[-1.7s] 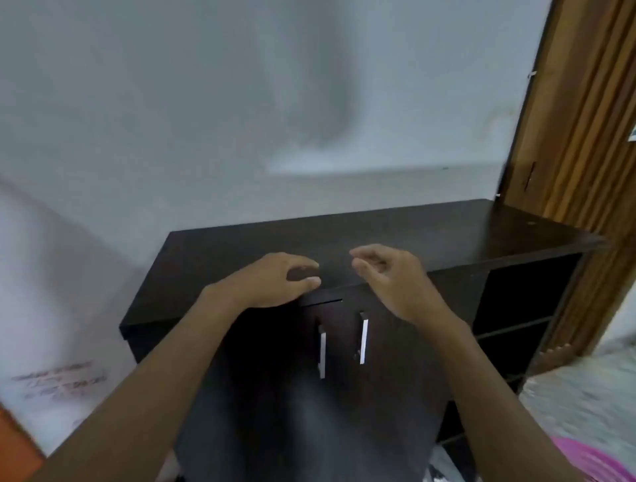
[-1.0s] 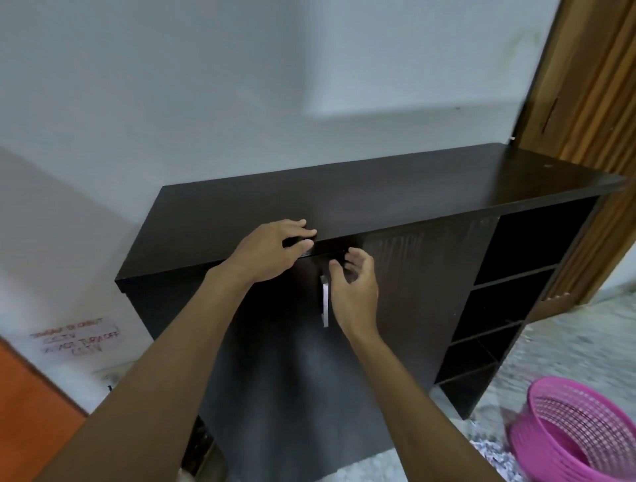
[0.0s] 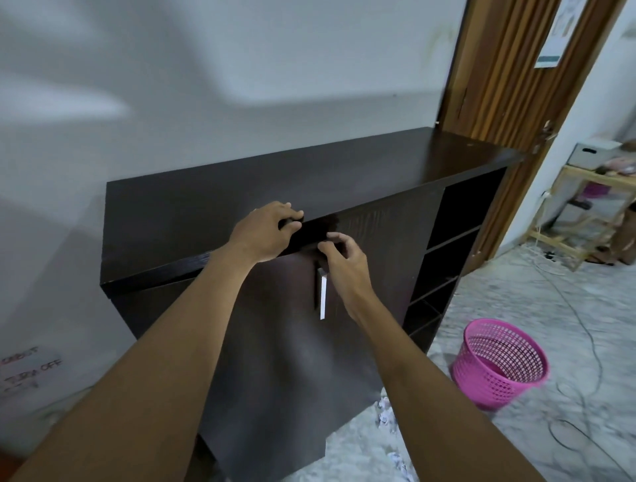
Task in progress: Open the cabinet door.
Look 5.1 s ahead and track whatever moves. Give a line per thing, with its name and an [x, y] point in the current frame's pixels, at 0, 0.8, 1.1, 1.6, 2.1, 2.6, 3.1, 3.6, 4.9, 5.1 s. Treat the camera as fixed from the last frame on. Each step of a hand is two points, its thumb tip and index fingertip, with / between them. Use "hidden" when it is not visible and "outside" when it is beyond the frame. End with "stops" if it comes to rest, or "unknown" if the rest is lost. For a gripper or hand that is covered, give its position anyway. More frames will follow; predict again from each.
dark wooden cabinet door: [260, 366] outside outside outside [126, 375] [126, 375] [126, 375] [126, 375] hidden hidden
dark wooden cabinet door: [380, 283] [380, 283] [380, 283] [380, 283] [380, 283] [374, 302] [377, 322] [404, 320] [452, 324] [455, 328]
left hand: [296, 220]/[300, 210] [252, 245]/[253, 222] [207, 272]/[203, 240] [191, 280]/[191, 247] [292, 229]/[297, 213] [330, 209]/[332, 199] [329, 209]/[332, 198] [329, 210]/[331, 201] [394, 197]/[406, 178] [400, 196]/[407, 181]
right hand: [321, 244]/[324, 238] [303, 410]/[272, 397] [153, 468]/[155, 395] [108, 471]/[118, 398] [350, 285]/[362, 267] [346, 243]/[347, 242] [372, 253]/[371, 266] [430, 277]/[434, 294] [585, 260]/[578, 237] [572, 263]/[578, 236]

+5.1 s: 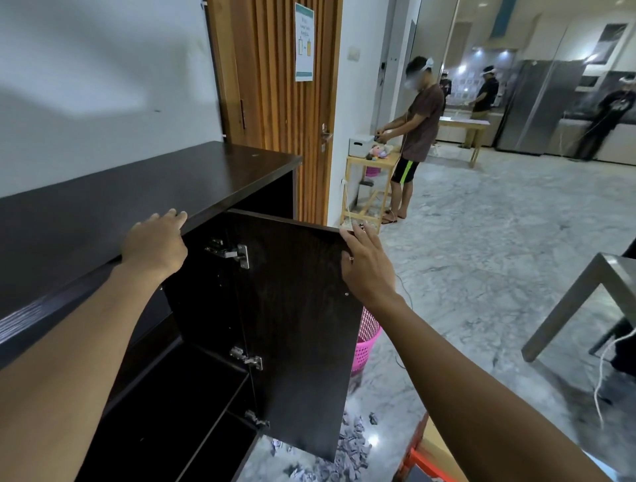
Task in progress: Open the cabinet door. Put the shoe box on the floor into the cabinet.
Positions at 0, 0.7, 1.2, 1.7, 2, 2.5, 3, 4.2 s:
dark wooden cabinet door: [296, 333] [259, 304] stops
left hand: [174, 231]/[181, 210] [389, 456]/[387, 470] outside outside outside outside outside outside
right hand: [347, 250]/[344, 226] outside/[464, 465] outside outside outside outside outside outside

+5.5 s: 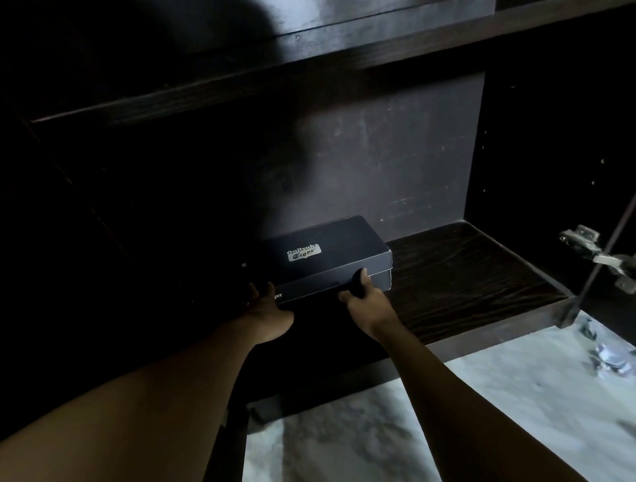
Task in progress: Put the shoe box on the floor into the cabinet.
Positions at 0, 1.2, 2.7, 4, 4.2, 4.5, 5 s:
black Onitsuka Tiger shoe box: [313, 260] hidden hidden [273, 207] stops
tan shoe box with diamond logo: hidden hidden hidden [457, 265] [373, 282] [334, 278] [303, 255]

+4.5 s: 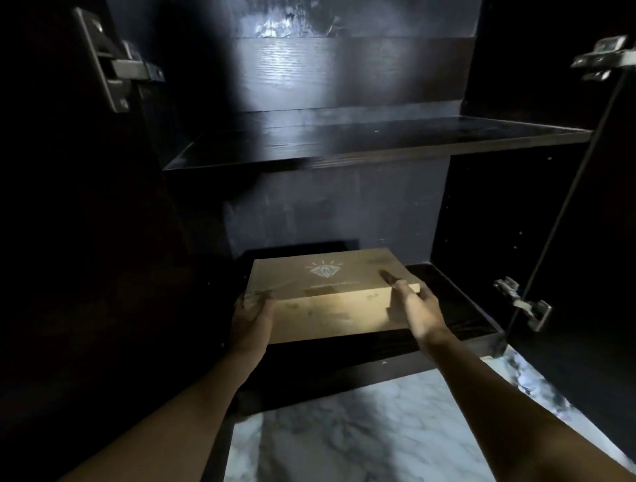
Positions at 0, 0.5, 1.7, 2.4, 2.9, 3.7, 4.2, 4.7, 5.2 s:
tan shoe box with diamond logo: [328, 291] [306, 273] [295, 252] [304, 270] stops
left hand: [273, 290]/[257, 291] [277, 306]/[240, 296] [278, 288]/[250, 269] [437, 301]/[432, 292] outside outside outside outside [475, 313]/[473, 332]
right hand: [392, 282]/[394, 279] [359, 275]/[373, 273] [321, 268]/[342, 255] [500, 326]/[501, 313] outside unknown

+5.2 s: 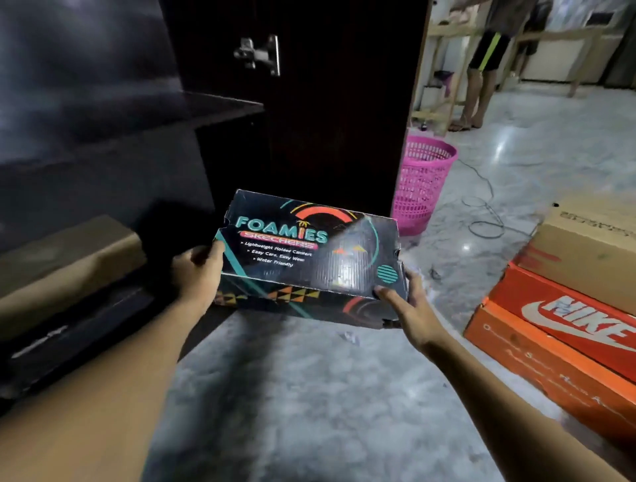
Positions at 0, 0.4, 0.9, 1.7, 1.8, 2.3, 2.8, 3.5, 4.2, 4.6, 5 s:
black Skechers Foamies shoe box: [310, 256] [161, 222] [60, 226] [44, 233] [35, 231] [31, 233] [54, 234] stops
left hand: [219, 242]/[225, 254] [44, 232]/[60, 253] outside [15, 297]/outside [12, 294]/outside [20, 284]/outside [165, 240]/[166, 233] [484, 259]/[491, 254] outside outside outside
right hand: [379, 291]/[390, 269] [246, 213]/[252, 203] [141, 219]/[159, 200] [98, 232]/[143, 202] [86, 239]/[127, 203] [91, 239]/[110, 210] [202, 231]/[207, 219] [518, 303]/[524, 289] outside outside outside

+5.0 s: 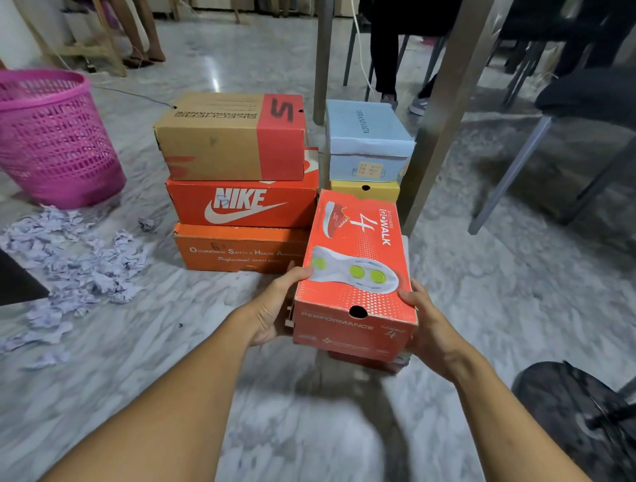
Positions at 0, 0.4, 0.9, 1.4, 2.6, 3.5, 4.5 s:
red GoWalk 4 shoe box: [356, 268] [294, 295] outside outside outside outside hidden
left hand: [316, 269]/[324, 280] [266, 306]/[275, 319] outside outside outside outside [263, 214]/[266, 207]
right hand: [396, 292]/[389, 277] [346, 311]/[335, 291] [92, 272]/[84, 287] outside outside outside [277, 237]/[289, 226]

